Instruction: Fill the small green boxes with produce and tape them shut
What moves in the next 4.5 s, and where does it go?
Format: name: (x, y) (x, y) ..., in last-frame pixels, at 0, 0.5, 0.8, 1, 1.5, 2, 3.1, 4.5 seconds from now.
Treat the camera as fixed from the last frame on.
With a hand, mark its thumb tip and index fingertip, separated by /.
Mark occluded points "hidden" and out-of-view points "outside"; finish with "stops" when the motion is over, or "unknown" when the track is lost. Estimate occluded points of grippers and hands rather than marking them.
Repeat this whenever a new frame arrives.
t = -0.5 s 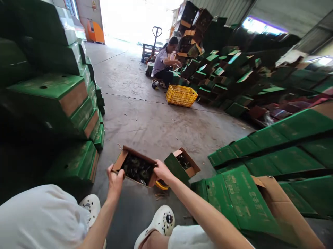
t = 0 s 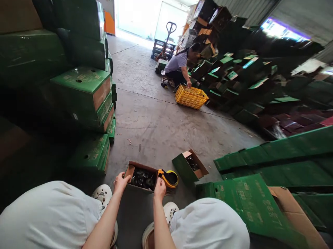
right hand: (158, 176)/(157, 177) (151, 179)/(152, 181) (149, 174)/(146, 174) (156, 176)/(154, 176) (148, 180)/(148, 177) (149, 183)/(149, 178) (144, 174)/(143, 171) (142, 176)/(142, 173)

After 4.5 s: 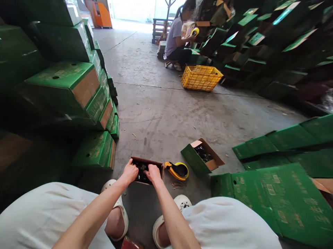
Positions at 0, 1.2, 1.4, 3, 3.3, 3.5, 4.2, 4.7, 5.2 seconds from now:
left hand: (139, 171)/(140, 173) (140, 174)/(149, 168) (141, 177)/(150, 168) (141, 165)/(137, 160) (138, 156)/(137, 159) (139, 161)/(138, 158) (136, 167)/(135, 159) (137, 171)/(141, 161) (139, 184)/(144, 163)
right hand: (147, 169)/(147, 167) (149, 178)/(152, 175) (153, 177)/(151, 173) (154, 177)/(162, 168) (154, 176)/(160, 168) (154, 177)/(160, 168) (136, 178)/(145, 165) (140, 168)/(144, 160) (145, 189)/(147, 162)

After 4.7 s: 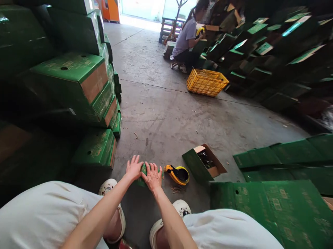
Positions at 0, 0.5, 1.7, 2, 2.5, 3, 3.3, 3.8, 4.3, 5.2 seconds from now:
small green cardboard produce box: (144, 174) (144, 176) (155, 172) (157, 173) (156, 171) (154, 173) stops
yellow tape dispenser: (177, 174) (177, 174) (180, 174) (181, 175) (179, 164) (157, 170) (157, 169) (156, 169) (160, 172) (157, 170)
left hand: (138, 174)/(143, 163) (139, 188)/(145, 166) (153, 184)/(155, 165) (153, 185)/(155, 166) (155, 184)/(155, 165) (153, 183)/(155, 169) (141, 161)/(146, 164) (144, 162)/(144, 165) (131, 161)/(130, 164) (136, 165)/(137, 168)
right hand: (142, 171)/(145, 163) (145, 193)/(148, 165) (175, 176)/(174, 171) (175, 178)/(179, 177) (177, 163)/(181, 169) (155, 167)/(162, 170) (154, 166)/(161, 170) (154, 166)/(160, 170) (158, 169)/(166, 173) (153, 168)/(161, 171)

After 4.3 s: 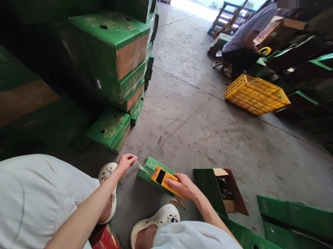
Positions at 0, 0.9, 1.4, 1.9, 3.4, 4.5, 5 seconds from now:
yellow tape dispenser: (167, 181) (162, 175) (163, 176) (166, 179) (186, 195) (222, 219) (208, 198)
left hand: (139, 157)/(137, 159) (143, 161)/(143, 164) (140, 164)/(141, 161) (146, 180)/(153, 159) (158, 191)/(167, 168) (168, 198)/(178, 177) (163, 199)/(177, 176)
right hand: (166, 178)/(173, 185) (160, 173)/(168, 180) (160, 172)/(168, 180) (158, 175)/(168, 182) (179, 193)/(186, 194) (208, 211)/(216, 214) unknown

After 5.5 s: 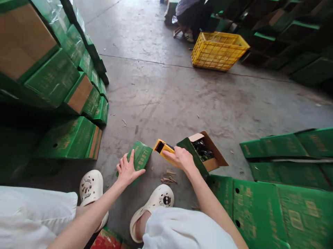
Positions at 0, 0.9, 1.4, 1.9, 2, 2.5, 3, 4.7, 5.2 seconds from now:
small green cardboard produce box: (136, 160) (135, 163) (135, 163) (135, 163) (135, 163) (135, 163) (129, 160) (136, 163) (129, 161)
yellow tape dispenser: (169, 153) (153, 169) (165, 173) (162, 172) (159, 170) (160, 171) (166, 174) (157, 176) (171, 184)
left hand: (141, 168)/(132, 150) (136, 156)/(137, 158) (120, 149)/(120, 150) (126, 154)/(127, 153) (127, 156)/(126, 151) (141, 176)/(135, 154) (128, 169)/(122, 147) (135, 178)/(132, 155) (124, 168)/(121, 148)
right hand: (163, 153)/(171, 157) (152, 169)/(159, 171) (162, 170)/(169, 175) (158, 169)/(166, 173) (156, 169)/(164, 173) (155, 169)/(162, 172) (161, 171)/(168, 176) (152, 171)/(159, 177) (165, 179)/(170, 184)

